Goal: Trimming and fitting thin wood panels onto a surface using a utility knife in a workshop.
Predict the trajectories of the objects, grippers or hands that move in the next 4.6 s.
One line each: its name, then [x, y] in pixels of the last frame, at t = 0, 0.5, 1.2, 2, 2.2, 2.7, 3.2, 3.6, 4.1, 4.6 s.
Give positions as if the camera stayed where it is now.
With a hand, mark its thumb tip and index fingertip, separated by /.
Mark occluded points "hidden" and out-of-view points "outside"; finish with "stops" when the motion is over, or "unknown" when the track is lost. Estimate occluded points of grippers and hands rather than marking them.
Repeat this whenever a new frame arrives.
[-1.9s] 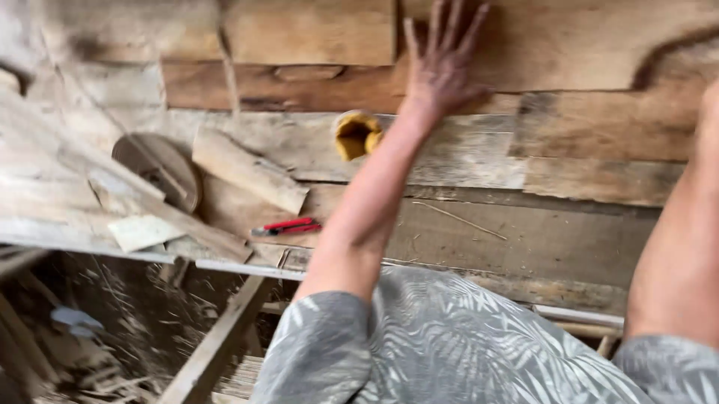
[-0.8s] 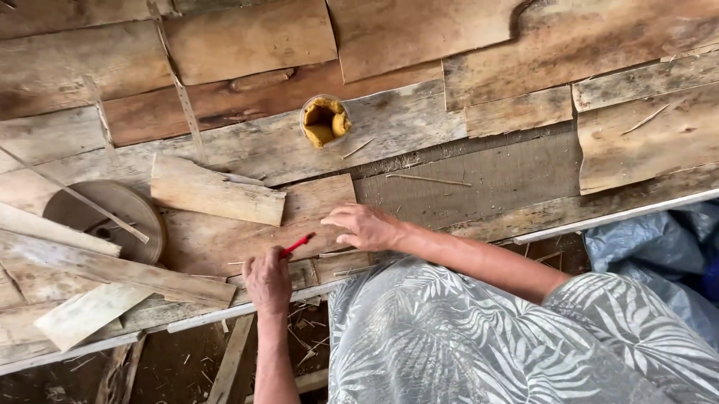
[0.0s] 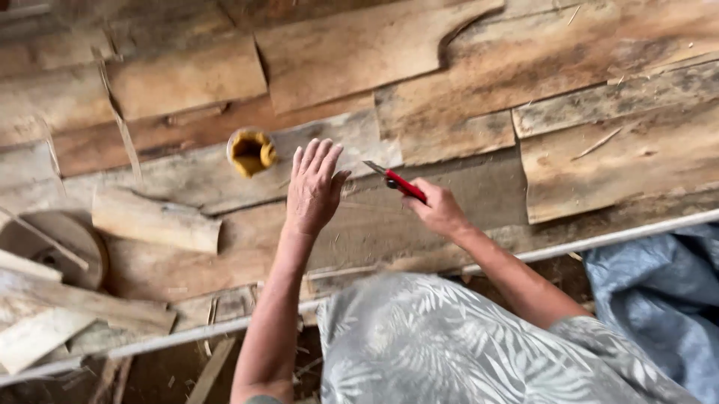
red utility knife: [401, 184] [495, 83] [499, 6] outside outside outside [493, 7] [471, 19] stops
large veneer sheet with curved notch: [354, 52] [354, 52] [349, 70] [364, 67] [365, 65] stops
left hand: [346, 181]/[340, 154] [418, 54]/[400, 21] [427, 74]/[396, 28] [430, 52]/[413, 14] [431, 45]/[414, 12] [449, 36]/[438, 6] [444, 31]/[442, 3] stops
right hand: [406, 205]/[407, 200] [505, 91]/[503, 84] [494, 9]/outside outside outside outside [503, 5]/outside [479, 27]/outside [476, 33]/outside [481, 32]/outside

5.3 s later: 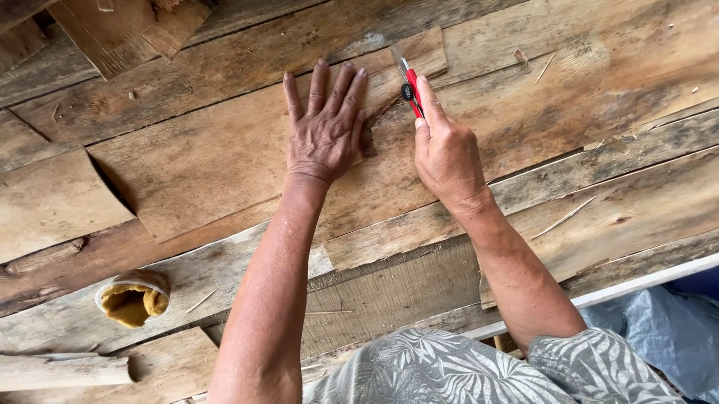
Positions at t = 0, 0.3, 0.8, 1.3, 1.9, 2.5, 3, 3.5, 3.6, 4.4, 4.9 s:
red utility knife: [412, 90] [411, 90] [471, 63] [498, 43] [491, 80] [485, 110] [504, 67] [500, 74] [502, 77] [460, 44] [450, 59]
large veneer sheet with curved notch: [264, 146] [263, 145] [280, 133] [284, 131] [331, 123] [363, 120] [354, 114] [341, 114] [330, 119] [282, 129] [264, 137]
left hand: [365, 112]/[363, 72] [365, 110]/[364, 71] [380, 122]/[354, 63] [382, 123]/[344, 64] [379, 125]/[340, 64] [384, 109]/[362, 54] [371, 99]/[353, 56] [363, 108]/[356, 67] [361, 111]/[361, 76] [371, 112]/[379, 81] [377, 110]/[387, 69]
right hand: [421, 121]/[424, 76] [417, 119]/[423, 76] [452, 91]/[458, 84] [470, 74]/[481, 48] [470, 77]/[467, 102] [491, 83]/[473, 89] [509, 85]/[482, 57] [495, 88]/[484, 59] [492, 87]/[486, 66] [450, 59]/[450, 48] [450, 77]/[467, 33]

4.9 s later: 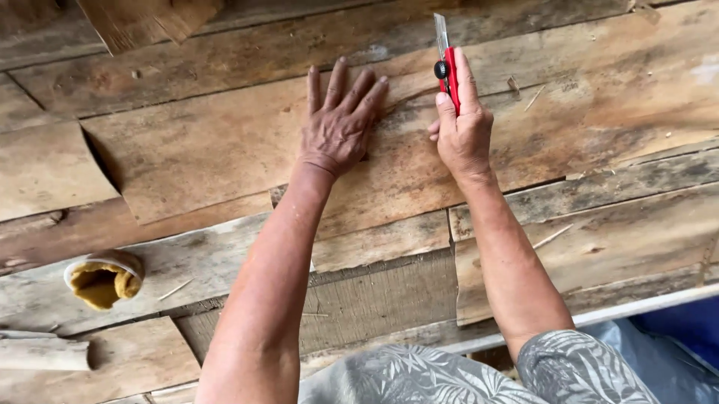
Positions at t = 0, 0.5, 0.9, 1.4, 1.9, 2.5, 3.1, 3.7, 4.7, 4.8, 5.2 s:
red utility knife: [447, 74] [413, 103] [404, 100] [416, 100] [401, 104] [396, 99] [403, 138] [394, 100] [394, 106] [395, 102] [392, 114]
large veneer sheet with curved notch: [258, 129] [248, 139] [244, 138] [242, 139] [245, 136] [242, 135] [240, 137] stops
left hand: [373, 116]/[386, 78] [375, 109]/[381, 71] [360, 104]/[366, 66] [370, 101]/[366, 64] [374, 105]/[368, 63] stops
right hand: [446, 92]/[465, 52] [419, 126]/[422, 87] [412, 124]/[413, 84] [422, 120]/[427, 81] [409, 127]/[413, 88] [402, 125]/[406, 87] [410, 166]/[414, 127] [404, 123]/[402, 82] [406, 129]/[400, 85] [404, 127]/[400, 84] [402, 142]/[405, 102]

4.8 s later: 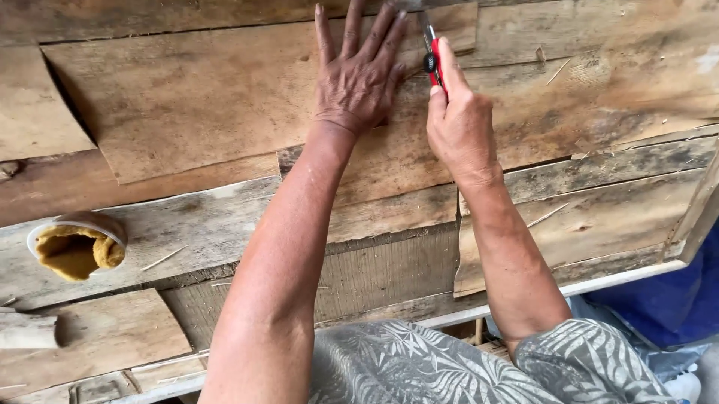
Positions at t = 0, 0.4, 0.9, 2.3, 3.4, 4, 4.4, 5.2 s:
red utility knife: [435, 62] [426, 76] [462, 115] [478, 2] [530, 122] [505, 135] [455, 164] [472, 268]
large veneer sheet with curved notch: [250, 92] [252, 95] [257, 97] [253, 92] [257, 97] [262, 102] [264, 97] [256, 106]
small veneer offcuts: hidden hidden hidden [440, 54] [486, 127] [471, 117] [409, 178] [459, 292]
left hand: [406, 67]/[404, 17] [406, 66]/[402, 17] [406, 68]/[404, 18] [409, 68]/[415, 22] [385, 67]/[389, 34] [334, 111]/[306, 61] [338, 113]/[306, 61] [312, 163]/[297, 90]
right hand: [439, 92]/[444, 41] [433, 108]/[443, 63] [455, 129]/[466, 96] [469, 33]/[470, 21] [505, 124]/[519, 123] [487, 132]/[504, 126] [432, 180]/[447, 170] [475, 287]/[474, 272]

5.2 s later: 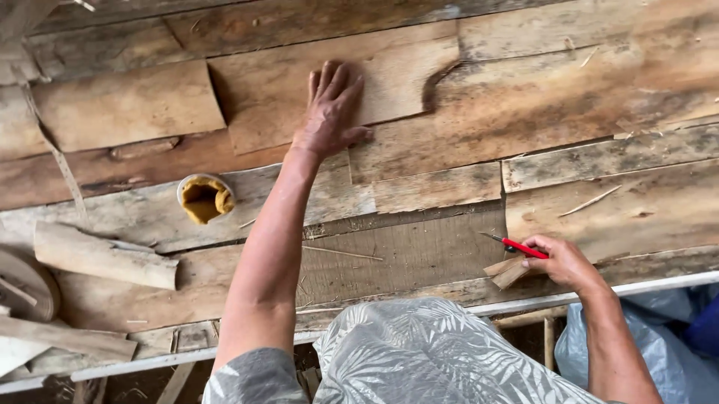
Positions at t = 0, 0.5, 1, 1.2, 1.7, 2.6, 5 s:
red utility knife: [520, 247] [518, 254] [523, 253] [524, 254] [515, 258] [516, 259] [518, 283]
large veneer sheet with curved notch: [331, 88] [338, 82] [361, 71] [360, 84] [355, 111] [354, 105] [310, 111]
left hand: [371, 134]/[362, 75] [376, 124]/[366, 77] [386, 118]/[374, 76] [393, 118]/[378, 80] [395, 118]/[383, 84] [396, 120]/[384, 85] [380, 128]/[363, 87]
right hand: [524, 264]/[523, 251] [528, 272]/[522, 260] [536, 267]/[527, 260] [535, 267]/[529, 259] [519, 268]/[519, 255] [517, 266]/[517, 254] [521, 296]/[521, 284]

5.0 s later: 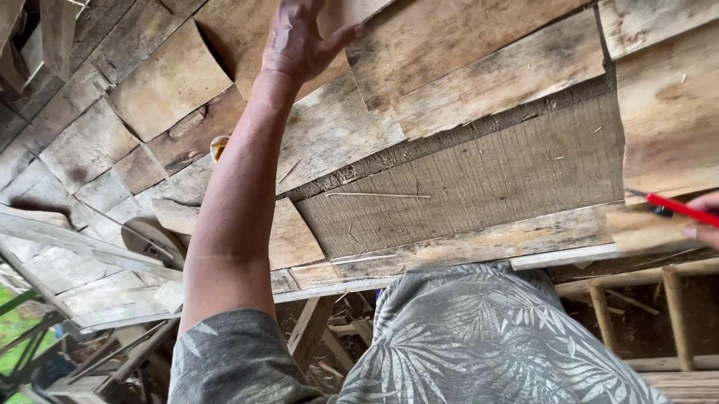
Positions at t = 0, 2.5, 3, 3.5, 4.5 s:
red utility knife: [677, 209] [604, 174] [589, 176] stops
large veneer sheet with curved notch: [275, 34] hidden hidden hidden outside
right hand: [682, 228]/[683, 209] [609, 189]/[608, 171] [600, 193]/[599, 173] [601, 191]/[598, 172] [600, 189]/[592, 169]

